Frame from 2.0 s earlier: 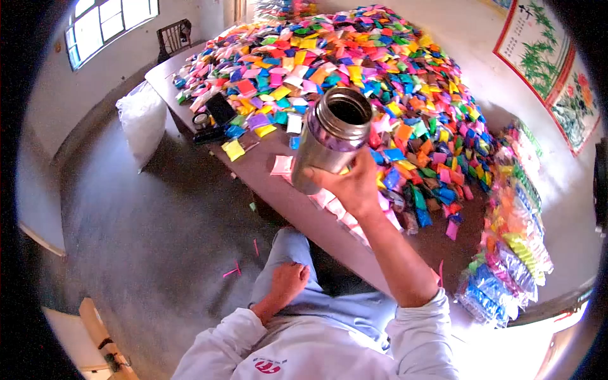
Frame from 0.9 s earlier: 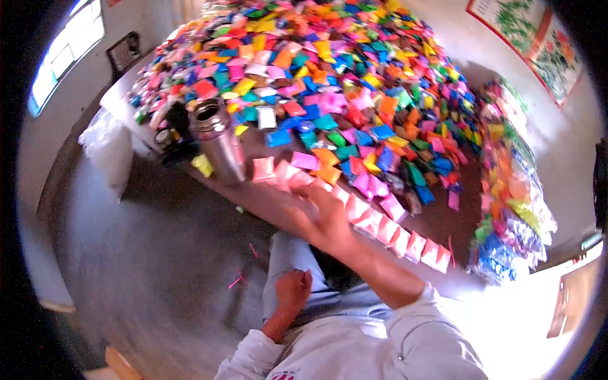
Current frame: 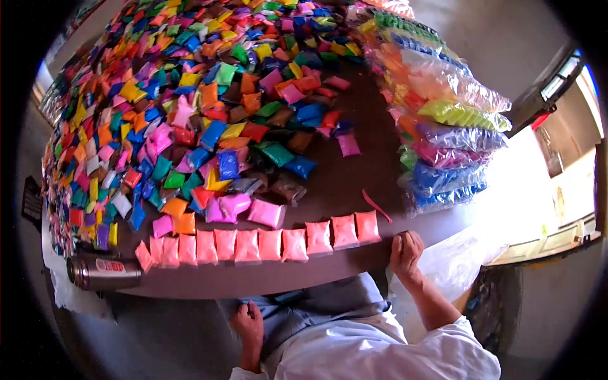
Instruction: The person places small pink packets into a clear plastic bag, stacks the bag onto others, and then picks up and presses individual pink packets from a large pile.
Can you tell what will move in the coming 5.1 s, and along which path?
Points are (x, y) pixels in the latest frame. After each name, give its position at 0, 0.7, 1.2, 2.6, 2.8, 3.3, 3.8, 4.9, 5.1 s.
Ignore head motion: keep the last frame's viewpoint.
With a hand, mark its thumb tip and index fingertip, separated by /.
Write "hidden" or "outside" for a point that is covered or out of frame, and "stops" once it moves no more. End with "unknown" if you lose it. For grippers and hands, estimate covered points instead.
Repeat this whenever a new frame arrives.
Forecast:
clear plastic bag: hidden hidden hidden (430, 320) (374, 311) (340, 305) (344, 294) (349, 298) (343, 298)
left hand: (252, 303)/(251, 310) (275, 294)/(268, 301) (284, 289)/(278, 296) (274, 304)/(295, 309) (264, 308)/(291, 309) (279, 301)/(288, 307) (291, 307)/(299, 316) (311, 306)/(313, 312) (310, 304)/(313, 309)
right hand: (396, 236)/(400, 240) (393, 236)/(399, 244) (388, 297)/(395, 296) (471, 284)/(454, 294) (420, 268)/(400, 297) (391, 265)/(381, 273) (394, 317)/(391, 297) (360, 330)/(352, 311) (344, 331)/(344, 323)

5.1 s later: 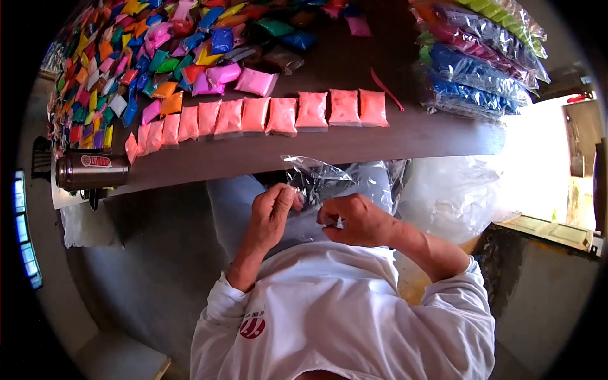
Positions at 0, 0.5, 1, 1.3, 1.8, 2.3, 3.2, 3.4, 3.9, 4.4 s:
clear plastic bag: (333, 188) (345, 205) (336, 205) (320, 208) (343, 197) (350, 203) (297, 148) (288, 143) (285, 149) (294, 146)
left hand: (290, 189)/(295, 199) (307, 205)/(304, 206) (284, 194)/(290, 204) (293, 200)/(297, 213) (309, 199)/(305, 217) (304, 207)/(304, 216) (213, 141)/(220, 140) (211, 149)/(218, 146) (203, 142)/(213, 143) (213, 146)/(217, 145)
right hand: (328, 234)/(329, 224) (319, 250)/(312, 238) (329, 238)/(325, 230) (336, 201)/(335, 183) (376, 181)/(374, 176) (313, 256)/(310, 245) (251, 189)/(238, 173) (245, 178)/(230, 162) (225, 174)/(223, 140) (221, 171)/(226, 148)

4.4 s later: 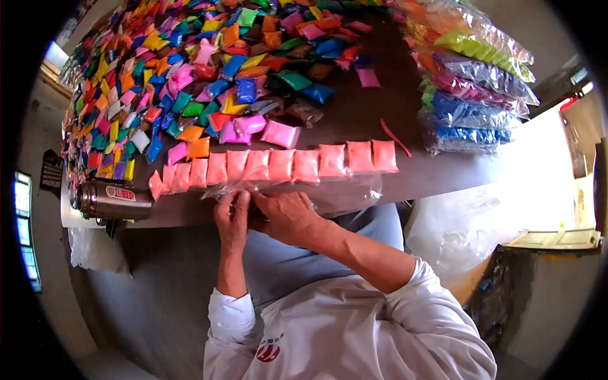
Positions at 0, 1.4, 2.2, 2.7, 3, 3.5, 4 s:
clear plastic bag: (318, 194) (307, 197) (313, 196) (304, 197) (313, 192) (316, 195) (316, 198)
left hand: (245, 193)/(246, 191) (257, 192)/(258, 192) (254, 193)/(257, 195) (248, 194)/(253, 195) (254, 197)/(256, 199) (249, 196)/(250, 193) (251, 199)/(255, 200)
right hand: (254, 216)/(258, 195) (326, 206)/(314, 194) (357, 206)/(353, 199) (341, 223)/(339, 204) (282, 218)/(270, 205) (274, 217)/(262, 202) (416, 161)/(413, 152)

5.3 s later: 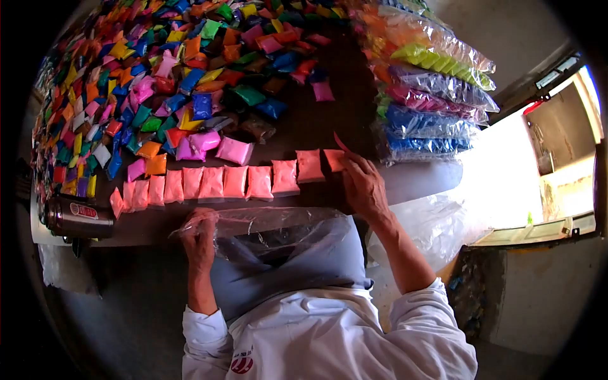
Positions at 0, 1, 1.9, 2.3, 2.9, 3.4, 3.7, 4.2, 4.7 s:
clear plastic bag: (271, 228) (270, 225) (237, 217) (276, 211) (275, 211) (270, 212) (275, 213) (277, 205) (267, 214)
pair of pink packets: (325, 162) (309, 153) (256, 223) (231, 226) (224, 222) (223, 224) (222, 224) (223, 220) (226, 222)
right hand: (348, 173)/(344, 159) (316, 169)/(311, 144) (266, 238)/(267, 215) (233, 234)/(230, 213) (221, 228)/(226, 216) (225, 238)/(226, 217) (231, 235)/(226, 219) (235, 245)/(233, 227) (306, 160)/(302, 143)

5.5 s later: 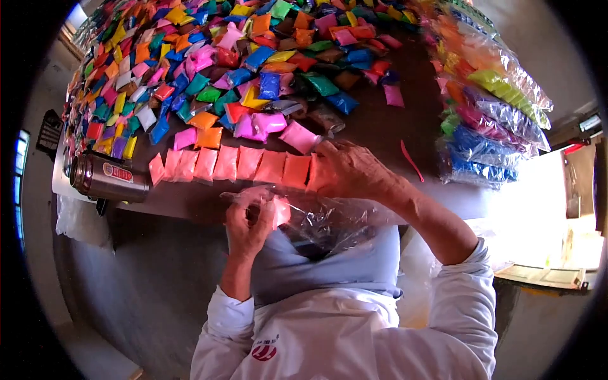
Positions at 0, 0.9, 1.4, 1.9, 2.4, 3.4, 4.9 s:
clear plastic bag: (318, 217) (324, 207) (324, 207) (338, 194) (343, 194) (327, 200) (320, 207)
pair of pink packets: (310, 172) (354, 147) (416, 141) (307, 213) (297, 208) (303, 213) (302, 212)
pair of pink packets: (260, 165) (260, 165) (260, 165) (260, 165) (260, 165) (260, 165) (319, 153)
right hand: (322, 188)/(320, 149) (348, 161)/(364, 122) (417, 136)/(415, 116) (301, 223)/(315, 202) (292, 210)/(306, 192) (328, 114)/(325, 104) (325, 178)/(311, 124)

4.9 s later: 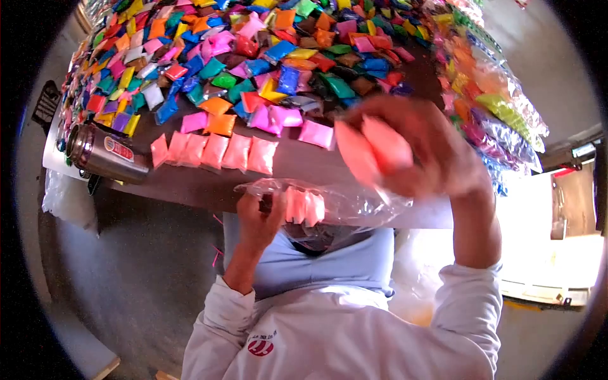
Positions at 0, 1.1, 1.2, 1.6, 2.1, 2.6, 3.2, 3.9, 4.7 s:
clear plastic bag: (333, 204) (338, 179) (338, 179) (334, 184) (331, 185) (327, 184) (326, 198) (316, 205) (327, 186)
pair of pink packets: (372, 149) (331, 204) (331, 204) (332, 209) (337, 208) (330, 205) (335, 205) (331, 207) (326, 208)
pair of pink packets: (249, 154) (249, 154) (249, 154) (249, 154) (249, 154) (249, 154) (249, 154) (234, 154) (350, 201)
right hand: (368, 173)/(358, 123) (333, 214)/(336, 192) (333, 212)/(333, 187) (330, 214)/(322, 192) (336, 215)/(344, 195) (341, 210)/(348, 196) (252, 157)/(255, 142) (237, 163)/(232, 134) (354, 215)/(360, 191)

